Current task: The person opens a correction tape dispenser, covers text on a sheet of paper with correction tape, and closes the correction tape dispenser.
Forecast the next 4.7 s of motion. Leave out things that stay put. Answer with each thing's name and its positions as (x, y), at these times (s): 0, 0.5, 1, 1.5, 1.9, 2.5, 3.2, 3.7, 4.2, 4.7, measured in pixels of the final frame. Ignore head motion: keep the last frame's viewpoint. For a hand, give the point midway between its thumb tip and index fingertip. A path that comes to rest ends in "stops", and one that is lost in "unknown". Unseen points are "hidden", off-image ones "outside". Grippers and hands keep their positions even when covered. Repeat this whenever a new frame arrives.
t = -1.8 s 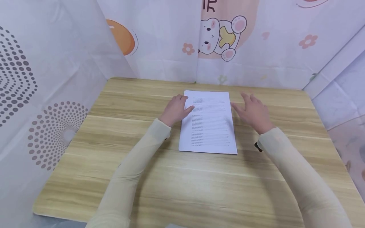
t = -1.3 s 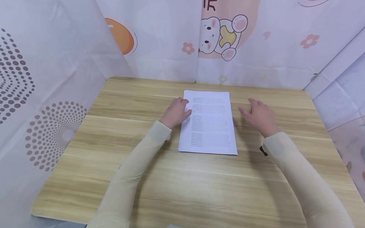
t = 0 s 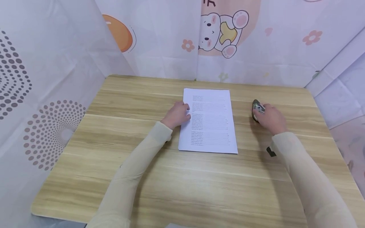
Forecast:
black and green correction tape dispenser: (258, 111) (259, 111) (259, 111) (259, 111) (259, 111) (256, 110) (252, 108) (245, 106) (238, 107) (231, 107)
small dark dispenser cap: (255, 101) (255, 101) (256, 101) (255, 101) (254, 101) (247, 101) (240, 100) (232, 100) (224, 102) (217, 103)
right hand: (260, 107) (263, 111) (262, 117) (262, 117) (264, 114) (260, 110) (253, 106) (246, 104) (238, 104) (231, 105)

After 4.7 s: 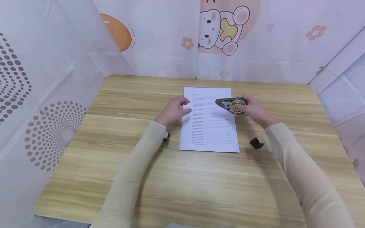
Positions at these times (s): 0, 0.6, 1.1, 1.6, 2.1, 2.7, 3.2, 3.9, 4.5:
black and green correction tape dispenser: (232, 106) (226, 106) (222, 106) (218, 105) (216, 106) stops
small dark dispenser cap: (218, 101) (212, 104) (208, 105) (204, 105) (201, 105) stops
left hand: (189, 106) (192, 105) (194, 105) (197, 104) (200, 105) stops
right hand: (232, 104) (226, 105) (222, 105) (218, 105) (215, 104) (213, 105) stops

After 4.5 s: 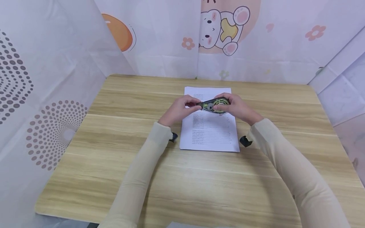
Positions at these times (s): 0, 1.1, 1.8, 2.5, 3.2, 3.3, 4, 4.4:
black and green correction tape dispenser: (215, 106) (221, 104) (230, 102) (235, 104) stops
small dark dispenser cap: (199, 105) (196, 104) (176, 101) (156, 106) (153, 111) stops
left hand: (200, 106) (196, 104) (175, 100) (154, 105) (150, 110) (150, 110) (148, 109) (147, 106)
right hand: (212, 104) (218, 102) (229, 100) (233, 101) stops

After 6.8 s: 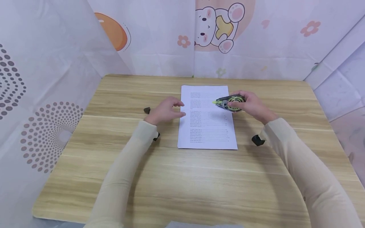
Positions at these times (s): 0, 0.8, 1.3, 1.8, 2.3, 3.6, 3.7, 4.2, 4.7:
black and green correction tape dispenser: (230, 103) (229, 103) (229, 105) (226, 105) (223, 105) (218, 105) (218, 105) (215, 106) (213, 106)
left hand: (182, 110) (190, 122) stops
right hand: (228, 101) (227, 102) (227, 103) (225, 103) (222, 103) (217, 104) (216, 104) (214, 105) (212, 106)

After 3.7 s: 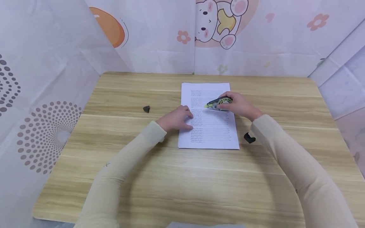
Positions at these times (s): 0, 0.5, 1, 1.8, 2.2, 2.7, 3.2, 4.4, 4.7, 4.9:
black and green correction tape dispenser: (219, 104) (217, 104) (214, 105) (213, 104) stops
right hand: (218, 103) (216, 104) (214, 104) (211, 104) stops

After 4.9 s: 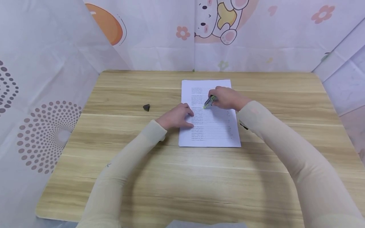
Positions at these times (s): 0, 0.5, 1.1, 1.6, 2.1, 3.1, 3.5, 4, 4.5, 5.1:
black and green correction tape dispenser: (211, 101) (214, 101) (216, 101) (217, 101) (218, 101) (221, 102) (223, 102) (225, 103) (226, 107) (227, 112)
right hand: (211, 101) (213, 101) (216, 101) (218, 102) (218, 102) (220, 103) (223, 102) (225, 105) (226, 109) (227, 113)

